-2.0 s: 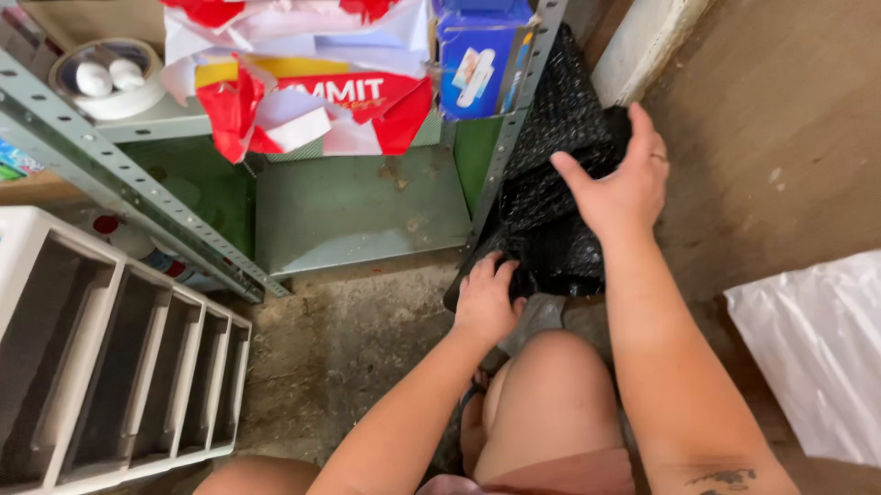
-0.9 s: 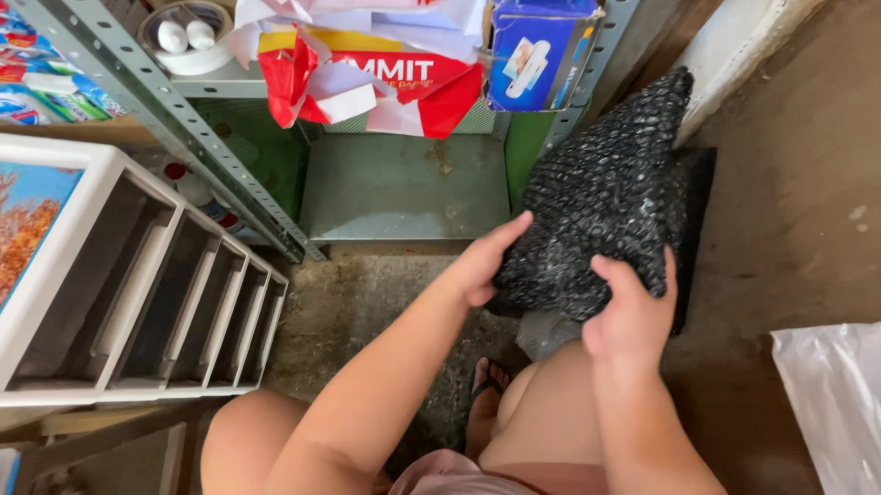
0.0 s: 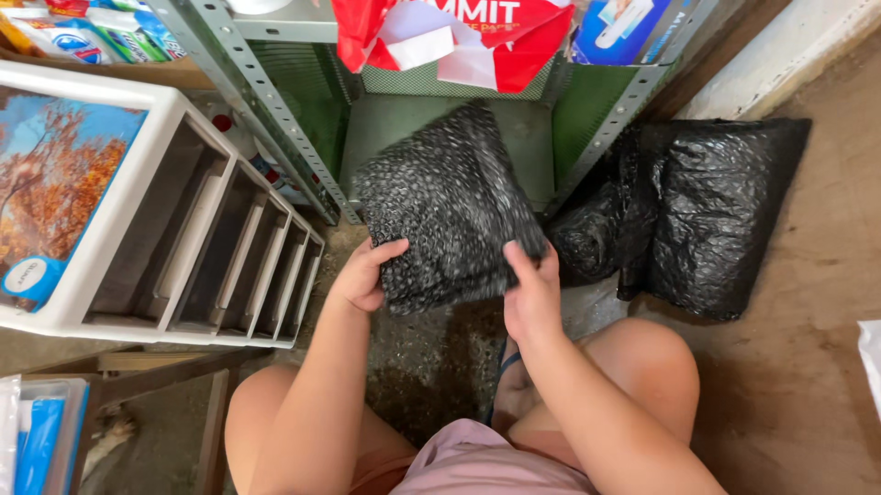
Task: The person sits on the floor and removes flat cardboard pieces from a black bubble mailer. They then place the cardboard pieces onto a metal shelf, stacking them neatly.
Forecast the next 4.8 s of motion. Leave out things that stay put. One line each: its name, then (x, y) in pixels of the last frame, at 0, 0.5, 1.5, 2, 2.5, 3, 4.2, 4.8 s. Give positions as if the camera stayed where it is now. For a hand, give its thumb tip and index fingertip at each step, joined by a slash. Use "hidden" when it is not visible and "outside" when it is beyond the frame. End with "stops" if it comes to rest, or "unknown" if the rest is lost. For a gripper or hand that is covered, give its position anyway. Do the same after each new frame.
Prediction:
folded black bubble wrap sheet: (443, 213) (429, 217) (63, 244) (68, 123) stops
loose roll of black bubble wrap: (716, 213) (716, 213) (716, 213) (706, 200) (698, 189) (640, 245) outside (18, 164)
left hand: (410, 250)/(407, 237) (436, 253)/(413, 260) outside/(16, 395) unknown
right hand: (508, 249)/(530, 240) (457, 252)/(443, 276) (582, 218)/(595, 195) (707, 205)/(780, 198) (710, 202)/(745, 190) (728, 287)/(757, 238) (410, 292)/(395, 270) (632, 200)/(648, 189)

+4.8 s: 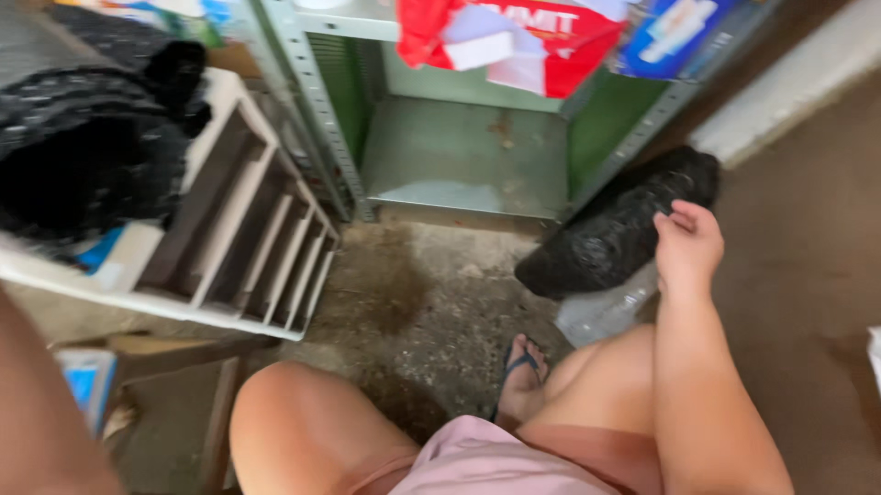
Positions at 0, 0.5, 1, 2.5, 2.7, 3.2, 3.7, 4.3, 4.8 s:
black bubble mailer: (613, 227) (623, 221) (617, 220) (465, 275) (464, 276) (471, 280) (472, 282) (468, 281) (445, 287)
thin bundle of flat cardboard: hidden hidden hidden (435, 278) (435, 278) (429, 280) (426, 283) (439, 278) (457, 270)
right hand: (661, 218)/(676, 208) (622, 206)/(686, 212) (622, 199)/(685, 205) (481, 293)/(478, 286) (479, 291)/(476, 262) (467, 288)/(460, 288) (467, 298)/(465, 286) (469, 285)/(473, 282) (526, 273)/(524, 265)

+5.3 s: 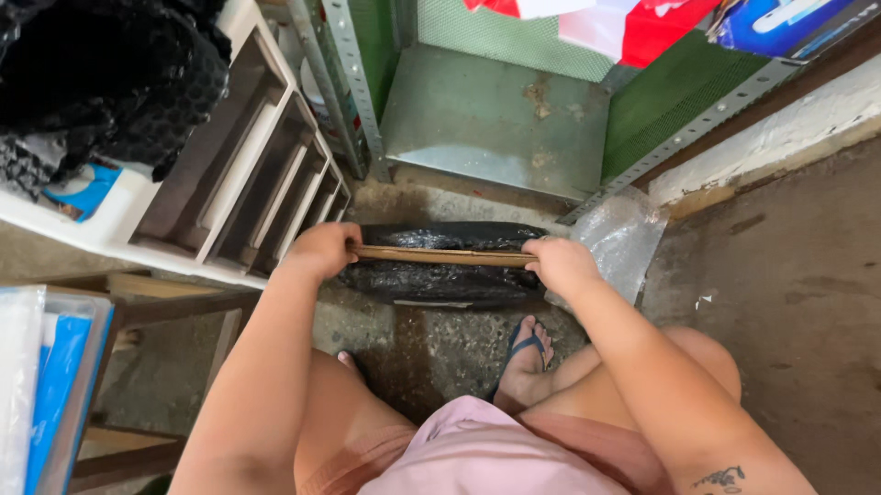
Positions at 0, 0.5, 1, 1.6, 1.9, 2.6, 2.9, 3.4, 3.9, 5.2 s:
thin bundle of flat cardboard: (443, 256) (449, 227) (497, 155) (501, 191) (489, 131) (465, 119) (458, 115) (456, 114) (453, 111) (494, 135)
left hand: (357, 263)/(363, 253) (342, 220)/(346, 208) (337, 168)/(298, 115) (401, 201)/(360, 190) (428, 192)/(409, 179) (388, 178)/(387, 187) (386, 174)/(386, 188) (390, 169)/(387, 187) (403, 169)/(396, 179) (432, 146)/(430, 163)
right hand: (529, 273)/(529, 262) (569, 241)/(568, 228) (698, 228)/(695, 197) (617, 233)/(618, 223) (563, 205)/(576, 201) (514, 188)/(523, 182) (500, 191)/(516, 188) (504, 192)/(517, 185) (504, 190)/(518, 193) (540, 182)/(541, 181)

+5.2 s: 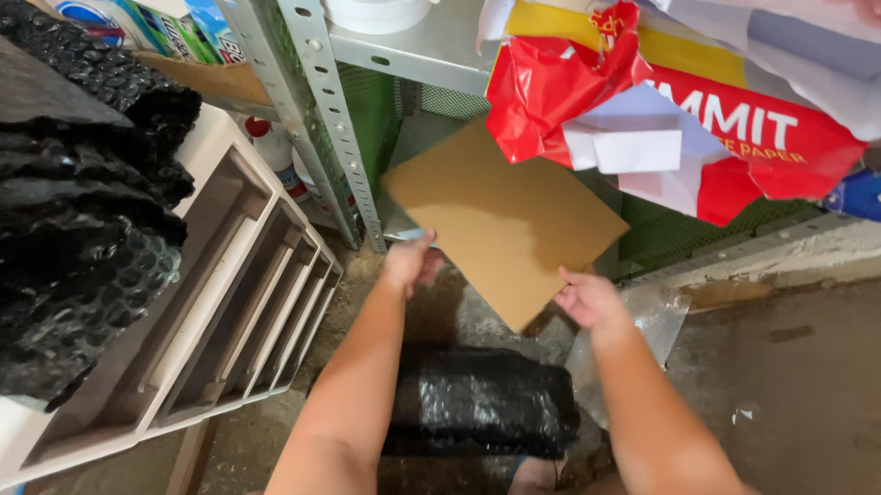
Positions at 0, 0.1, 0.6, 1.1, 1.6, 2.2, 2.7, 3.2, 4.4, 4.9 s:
black bubble mailer: (465, 400) (465, 400) (465, 400) (465, 400) (465, 400) (465, 400) (443, 413) (450, 365) (453, 353) (460, 358)
thin bundle of flat cardboard: (505, 220) (498, 212) (484, 191) (479, 186) (472, 184) (466, 187) (475, 186) stops
thick stack of flat cardboard: hidden hidden hidden hidden hidden hidden hidden (472, 375) (441, 329) (454, 327)
left hand: (437, 231)/(434, 246) (430, 221)/(428, 234) (452, 215)/(453, 227) (458, 232)/(456, 248) (434, 230)/(426, 237) (513, 415)/(500, 371) (494, 427)/(488, 433) (485, 347)/(480, 325) (434, 350)/(439, 338) (383, 325)/(391, 316)
right hand: (555, 270)/(555, 265) (560, 255)/(570, 245) (559, 232)/(579, 212) (552, 206)/(565, 215) (535, 213)/(561, 186) (525, 243)/(529, 231) (514, 290)/(515, 268) (503, 407)/(494, 393) (489, 358)/(486, 344) (527, 363)/(524, 323)

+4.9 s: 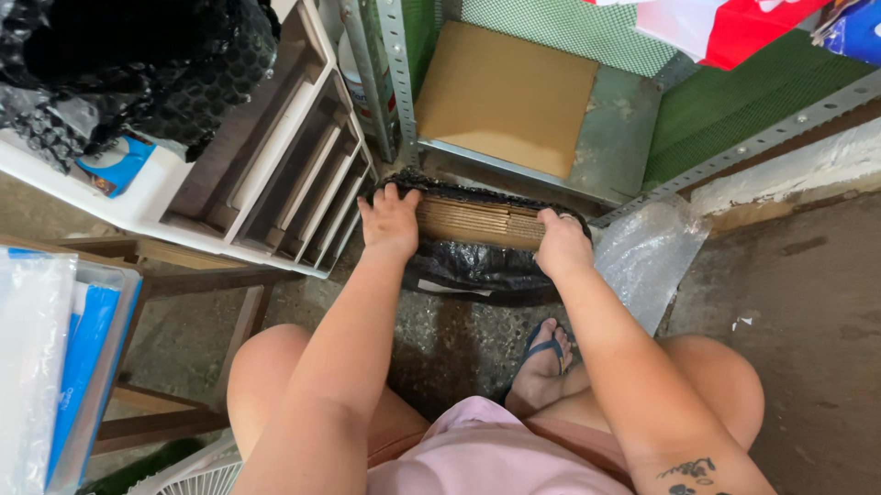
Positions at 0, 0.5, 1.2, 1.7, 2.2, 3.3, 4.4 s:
black bubble mailer: (479, 254) (477, 253) (457, 260) (459, 263) (473, 267) (456, 321) (460, 339)
thick stack of flat cardboard: (476, 224) (478, 232) (459, 246) (469, 240) (521, 197) (550, 237) (458, 259)
left hand: (411, 214)/(419, 208) (395, 210)/(397, 210) (372, 251)/(373, 226) (432, 264)/(360, 232) (430, 269)/(370, 229) (442, 229)/(424, 211) (407, 244)/(389, 234)
right hand: (541, 263)/(542, 227) (542, 274)/(546, 237) (515, 278)/(518, 254) (467, 266)/(470, 232) (537, 236)/(547, 165) (605, 244)/(598, 190) (540, 238)/(551, 259)

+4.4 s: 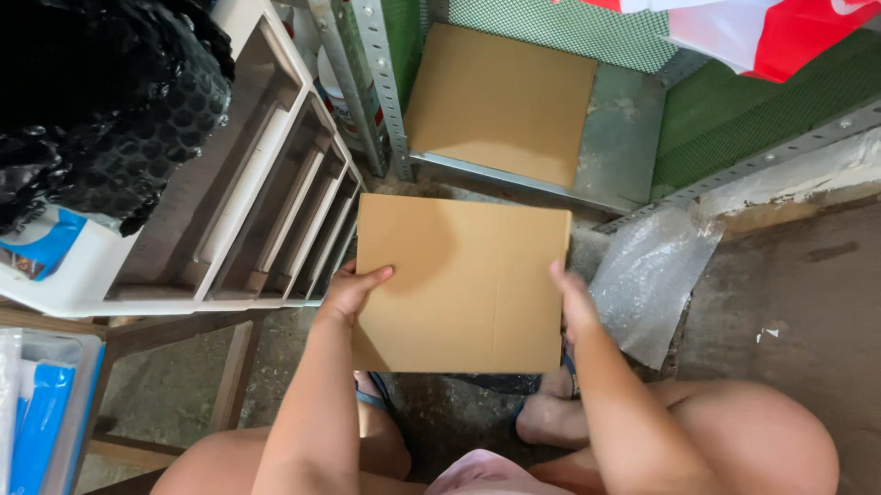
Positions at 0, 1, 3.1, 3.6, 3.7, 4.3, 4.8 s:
thick stack of flat cardboard: (461, 285) (487, 304) (483, 292) (486, 291) (484, 291) (479, 276) (478, 277)
left hand: (405, 274)/(385, 262) (436, 227)/(431, 195) (136, 122)/(89, 92) (437, 300)/(416, 289) (442, 315)/(403, 303) (427, 310)/(394, 293) (414, 308)/(390, 311)
right hand: (549, 261)/(560, 277) (536, 314)/(561, 308) (543, 301)/(553, 302) (552, 313)/(581, 312) (551, 306)/(582, 314) (543, 288)/(551, 295) (562, 320)/(560, 310)

